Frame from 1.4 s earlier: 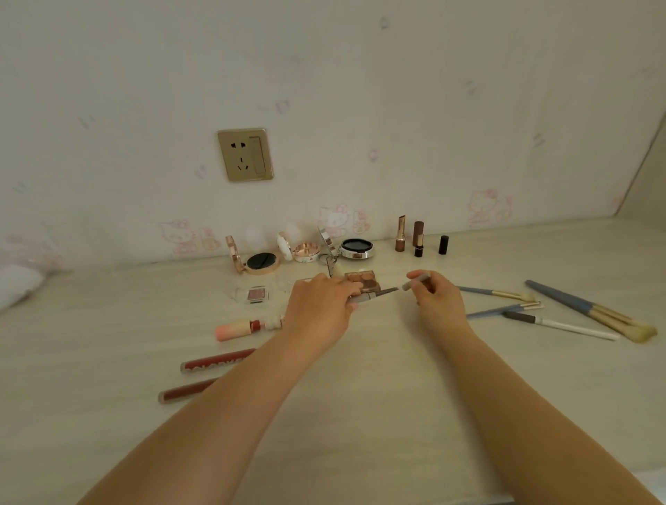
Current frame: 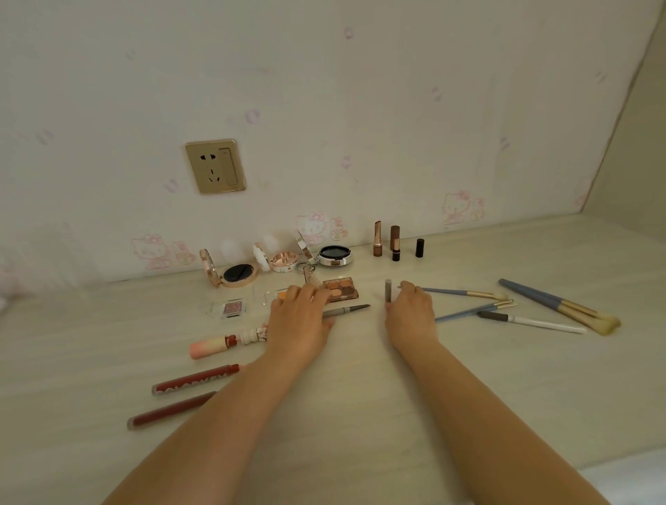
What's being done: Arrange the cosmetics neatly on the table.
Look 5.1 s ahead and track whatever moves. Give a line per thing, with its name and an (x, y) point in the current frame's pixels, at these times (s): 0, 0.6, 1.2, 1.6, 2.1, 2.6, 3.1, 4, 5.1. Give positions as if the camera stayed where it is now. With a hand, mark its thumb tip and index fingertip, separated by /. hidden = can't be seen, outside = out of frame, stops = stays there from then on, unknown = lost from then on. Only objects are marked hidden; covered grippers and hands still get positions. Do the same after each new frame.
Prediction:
white eyeliner pen: (541, 324) (543, 329) (488, 317) (367, 347) (345, 362) (308, 335) (337, 315) (344, 326) (340, 327)
dark eyeliner cap: (493, 315) (502, 319) (466, 280) (385, 326) (366, 345) (442, 299) (402, 291) (399, 301) (398, 304)
small thin blue brush: (475, 310) (475, 310) (475, 310) (475, 310) (475, 310) (475, 310) (475, 310) (475, 310) (493, 348)
small thin blue brush: (478, 312) (478, 312) (478, 312) (478, 312) (478, 312) (478, 312) (478, 312) (478, 312) (493, 350)
left hand: (336, 311)/(332, 285) (507, 325)/(506, 313) (489, 308)/(493, 321) (367, 344)/(366, 351) (348, 353)/(342, 367) (302, 322)/(316, 357) (336, 309)/(337, 301) (343, 318)/(347, 310) (457, 296)/(462, 285)
right hand: (393, 300)/(403, 282) (557, 320)/(553, 316) (490, 330)/(483, 330) (379, 314)/(368, 327) (369, 325)/(356, 349) (447, 280)/(437, 296) (404, 290)/(397, 294) (398, 301)/(406, 299) (501, 304)/(504, 310)

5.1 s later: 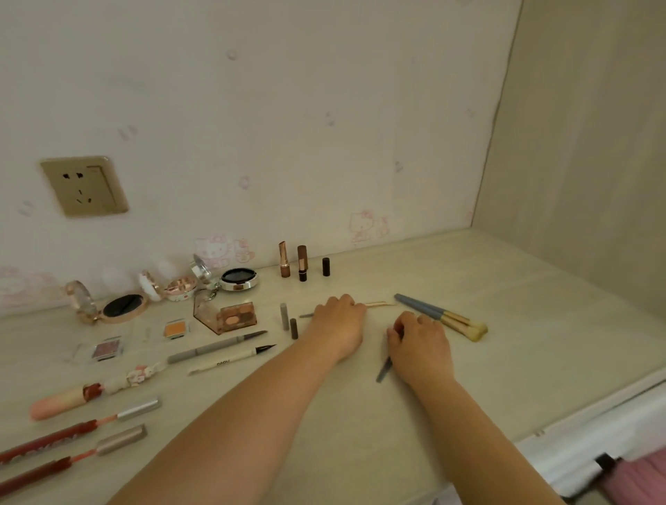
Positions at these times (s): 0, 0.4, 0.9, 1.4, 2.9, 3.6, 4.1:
long slim blue brush: (349, 309) (343, 321) (328, 345) stops
small thin blue brush: (389, 362) (373, 357) (359, 349) (362, 346) (356, 331) stops
small thin blue brush: (390, 364) (374, 358) (363, 350) (377, 345) (372, 323) stops
large blue powder brush: (439, 317) (439, 317) (439, 317) (439, 317) (416, 322) (404, 322) (405, 323)
medium blue makeup brush: (445, 312) (445, 312) (445, 312) (445, 312) (433, 324) (429, 320) (423, 318)
left hand: (354, 314)/(362, 302) (352, 336)/(350, 326) (344, 342)/(337, 326) (345, 345)/(343, 327) (426, 338)/(423, 334) (427, 347)/(425, 331) (428, 347)/(426, 323)
right hand: (391, 320)/(397, 325) (373, 319)/(373, 318) (353, 327)/(346, 323) (363, 326)/(362, 321) (422, 316)/(415, 311) (423, 323)/(409, 306) (423, 315)/(408, 298)

